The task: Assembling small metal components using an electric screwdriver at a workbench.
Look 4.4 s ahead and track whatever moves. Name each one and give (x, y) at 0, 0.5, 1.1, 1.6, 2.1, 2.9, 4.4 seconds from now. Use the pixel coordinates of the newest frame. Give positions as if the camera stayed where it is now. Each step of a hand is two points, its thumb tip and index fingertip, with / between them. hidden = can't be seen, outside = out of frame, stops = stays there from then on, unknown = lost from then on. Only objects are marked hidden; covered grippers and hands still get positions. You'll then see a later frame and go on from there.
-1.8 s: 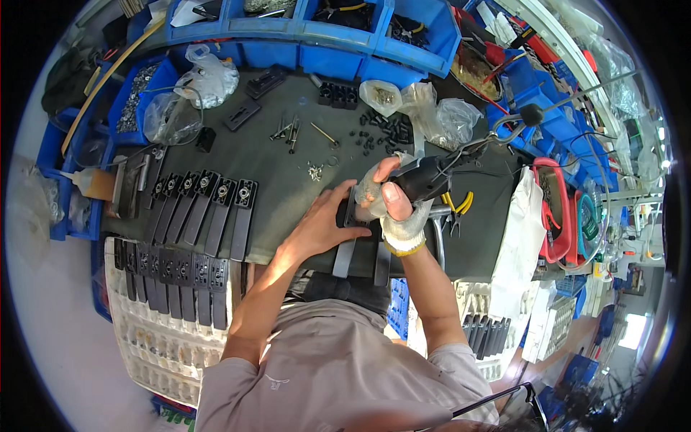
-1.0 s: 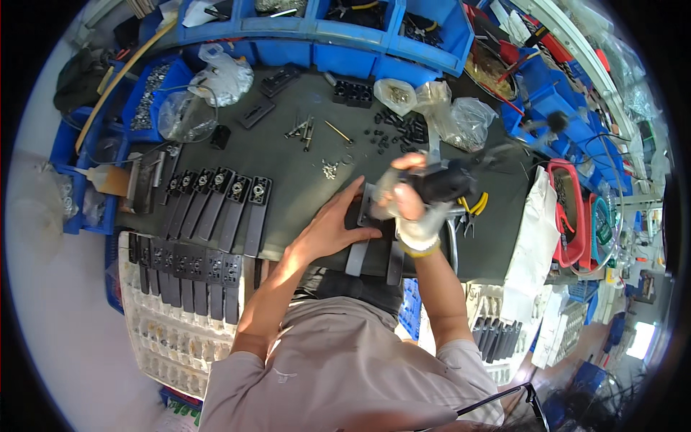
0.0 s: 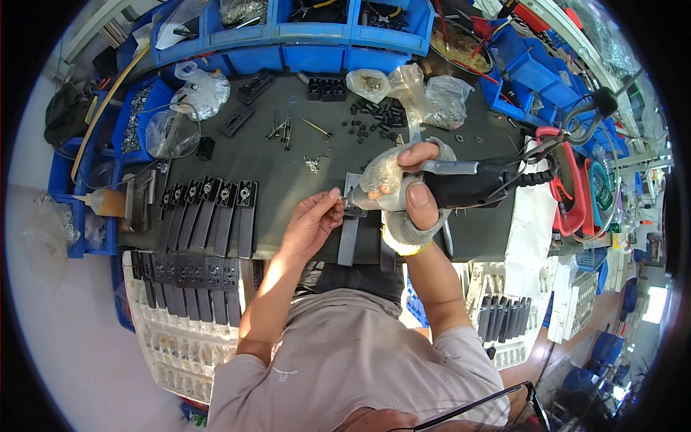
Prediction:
black and grey electric screwdriver: (448, 188) (452, 180) (416, 146) (415, 149) (470, 166) (467, 203) (452, 185)
dark metal handle with base plate: (351, 225) (351, 225) (351, 218) (348, 212) (360, 247) stops
dark metal handle with base plate: (387, 248) (387, 248) (387, 248) (387, 248) (387, 248) (387, 248) (391, 226)
left hand: (331, 190)/(337, 200) (348, 188)/(356, 200) (372, 221)/(347, 169) (371, 222)/(346, 169) (313, 176)/(306, 167) (342, 194)/(347, 205) (391, 227)/(390, 176)
right hand: (402, 184)/(408, 151) (411, 182)/(411, 152) (371, 149)/(380, 134) (365, 157)/(380, 134) (427, 160)/(436, 134) (434, 207)/(424, 160) (410, 189)/(420, 167)

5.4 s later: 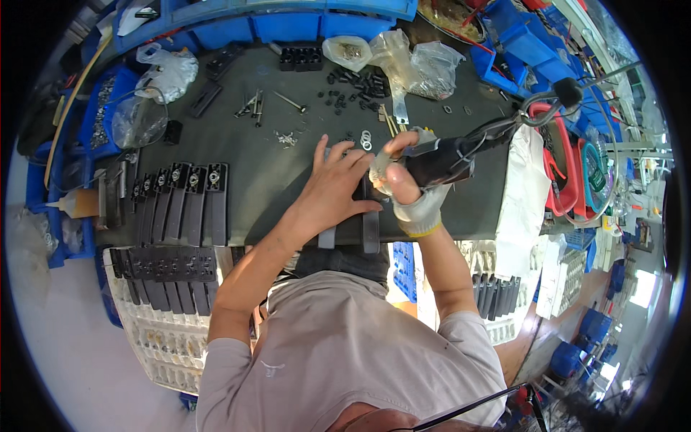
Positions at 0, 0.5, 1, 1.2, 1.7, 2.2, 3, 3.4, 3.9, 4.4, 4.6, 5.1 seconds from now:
black and grey electric screwdriver: (434, 163) (478, 177) (493, 190) (493, 201) (491, 203) (464, 149) (450, 148) (489, 171) (486, 185) (485, 188) (474, 186) (483, 192)
dark metal lever handle: (218, 203) (218, 203) (218, 203) (218, 203) (218, 203) (218, 203) (218, 203) (218, 203) (255, 204) (299, 208) stops
left hand: (375, 209)/(372, 158) (295, 150)/(286, 149) (324, 161)/(322, 153) (350, 173)/(355, 163) (362, 175)/(367, 172) (380, 204)/(378, 153) (377, 209)/(372, 155) (318, 190)/(309, 138) (261, 191)/(261, 154) (231, 110)/(222, 93) (219, 105)/(204, 92) (279, 154)/(281, 158)
right hand: (384, 166)/(394, 147) (444, 179)/(440, 144) (467, 190)/(455, 144) (475, 213)/(451, 148) (468, 212)/(451, 157) (421, 138)/(436, 122) (398, 145)/(414, 126) (457, 167)/(453, 134) (458, 181)/(456, 144) (456, 193)/(450, 149) (441, 184)/(446, 150) (451, 194)/(448, 151)

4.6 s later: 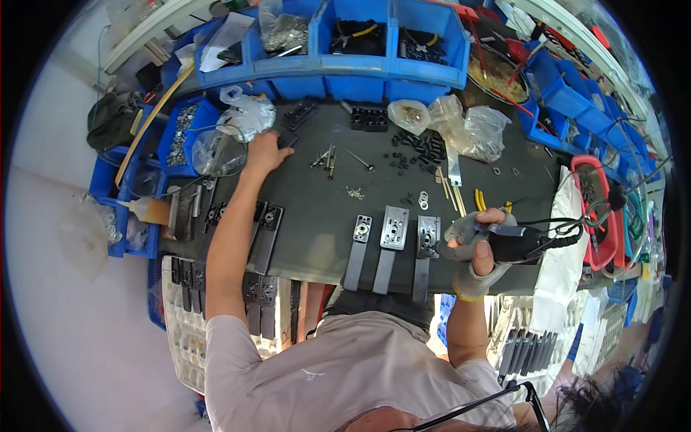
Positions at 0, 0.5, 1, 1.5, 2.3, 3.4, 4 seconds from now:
black and grey electric screwdriver: (504, 244) (510, 250) (505, 252) (500, 246) (457, 194) (403, 201) (385, 190)
rectangular metal base plate: hidden (351, 210) (364, 225) (363, 223) (361, 223) (361, 223) (358, 229)
left hand: (290, 151)/(276, 137) (345, 205)/(346, 209) (358, 219)/(357, 207) (358, 217)/(356, 208) (346, 189)/(343, 185) (354, 239)/(341, 214) (377, 250)/(359, 196)
right hand: (475, 243)/(484, 212) (482, 251)/(484, 214) (474, 254)/(478, 217) (469, 248)/(474, 214) (417, 192)/(423, 164) (354, 215)/(362, 193) (342, 207)/(349, 193)

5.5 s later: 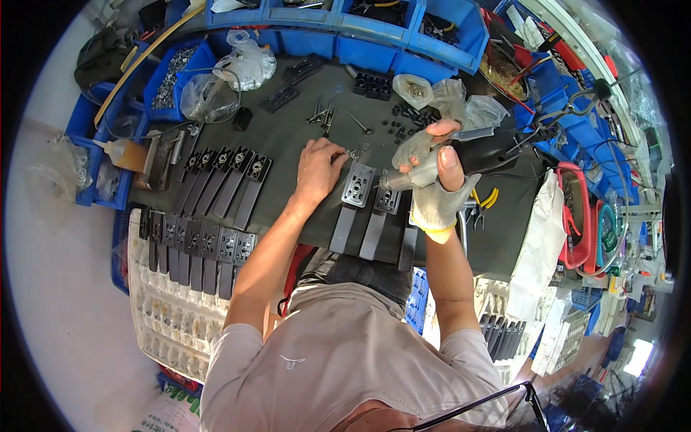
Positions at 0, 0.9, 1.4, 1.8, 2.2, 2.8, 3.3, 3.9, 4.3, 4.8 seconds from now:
black and grey electric screwdriver: (471, 157) (455, 155) (434, 134) (420, 134) (421, 138) (502, 157) (525, 187) (529, 188) (525, 195) (514, 190)
dark metal handle with base plate: (380, 214) (380, 214) (380, 214) (380, 214) (380, 214) (380, 214) (399, 218) (409, 220) stops
dark metal handle with base plate: (410, 231) (410, 231) (410, 231) (410, 231) (410, 231) (410, 231) (428, 223) (440, 222) stops
dark metal lever handle: (345, 217) (345, 217) (345, 217) (345, 221) (343, 221) (347, 218) (377, 223) (386, 226) stops
rectangular metal base plate: (357, 185) (357, 185) (356, 184) (357, 185) (356, 186) (360, 184) (384, 191) (395, 195) stops
dark metal lever handle: (252, 191) (252, 191) (252, 191) (252, 191) (252, 191) (252, 191) (252, 191) (252, 191) (263, 183) (348, 213)
left hand: (343, 157)/(341, 148) (349, 170)/(354, 187) (353, 193)/(344, 153) (367, 213)/(355, 158) (368, 214)/(356, 158) (353, 209)/(357, 155) (379, 214)/(380, 162) (360, 214)/(362, 174) (270, 185)/(273, 149) (344, 205)/(359, 173)
right hand: (440, 152)/(431, 127) (416, 152)/(412, 125) (393, 133)/(397, 121) (378, 135)/(382, 129) (373, 141)/(382, 134) (476, 156)/(458, 128) (499, 182)/(487, 153) (507, 185)/(495, 153) (506, 198)/(490, 160) (490, 189)/(480, 157)

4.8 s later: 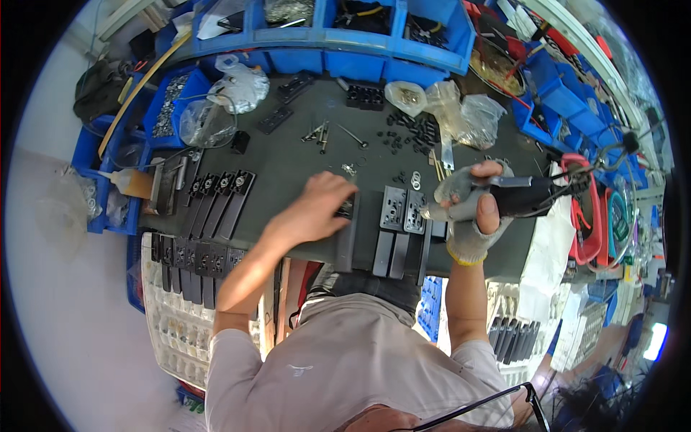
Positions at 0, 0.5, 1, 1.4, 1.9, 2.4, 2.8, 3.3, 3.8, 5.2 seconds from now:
black and grey electric screwdriver: (510, 199) (511, 199) (513, 207) (518, 221) (513, 215) (510, 213) (508, 215) (502, 201) (489, 181) (468, 199)
dark metal lever handle: (347, 231) (361, 238) stops
rectangular metal base plate: hidden hidden (313, 138) (377, 202) (373, 205) (371, 201) stops
left hand: (345, 221)/(357, 189) (285, 125)/(272, 107) (325, 154)/(306, 122) (382, 210)/(367, 177) (369, 234)/(376, 174) (367, 223)/(374, 171) (365, 231)/(380, 183) (324, 181)/(321, 168) (342, 168)/(339, 162) (354, 205)/(364, 196)
right hand: (483, 201)/(473, 166) (486, 199)/(480, 167) (486, 205)/(480, 174) (493, 221)/(489, 186) (485, 216)/(481, 182) (481, 215)/(476, 181) (479, 217)/(474, 181) (472, 201)/(464, 171) (450, 180)/(448, 151) (426, 207)/(417, 165)

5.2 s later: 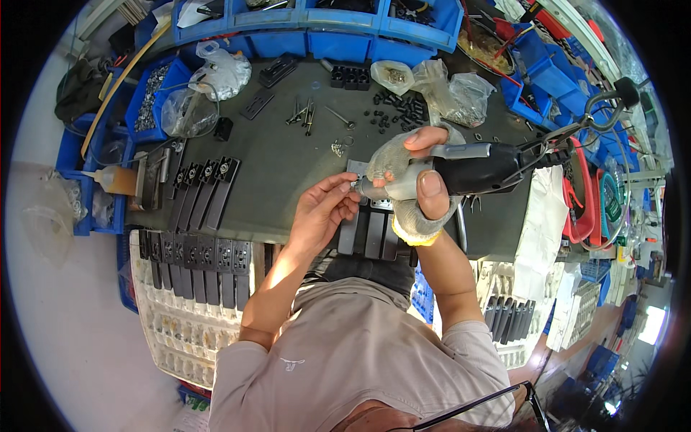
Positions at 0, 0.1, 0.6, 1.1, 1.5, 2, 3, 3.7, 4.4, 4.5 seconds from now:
black and grey electric screwdriver: (462, 171) (459, 169) (421, 131) (420, 133) (421, 139) (463, 139) (452, 155) (405, 148) (397, 152) (400, 155)
rectangular metal base plate: (355, 178) (355, 178) (357, 183) (357, 185) (357, 188) (359, 186) (359, 186) (354, 192) (350, 198) (350, 198)
left hand: (342, 184)/(352, 176) (345, 184)/(357, 177) (365, 212)/(353, 155) (366, 211)/(355, 156) (366, 213)/(354, 158) (333, 163)/(327, 144) (342, 168)/(353, 182) (366, 216)/(344, 161) stops
right hand: (419, 178)/(407, 138) (418, 178)/(405, 139) (376, 134)/(384, 120) (371, 140)/(380, 127) (366, 150)/(380, 128) (418, 144)/(415, 121) (409, 158)/(399, 124) (355, 162)/(359, 145) (345, 167)/(354, 153) (344, 172)/(352, 158)

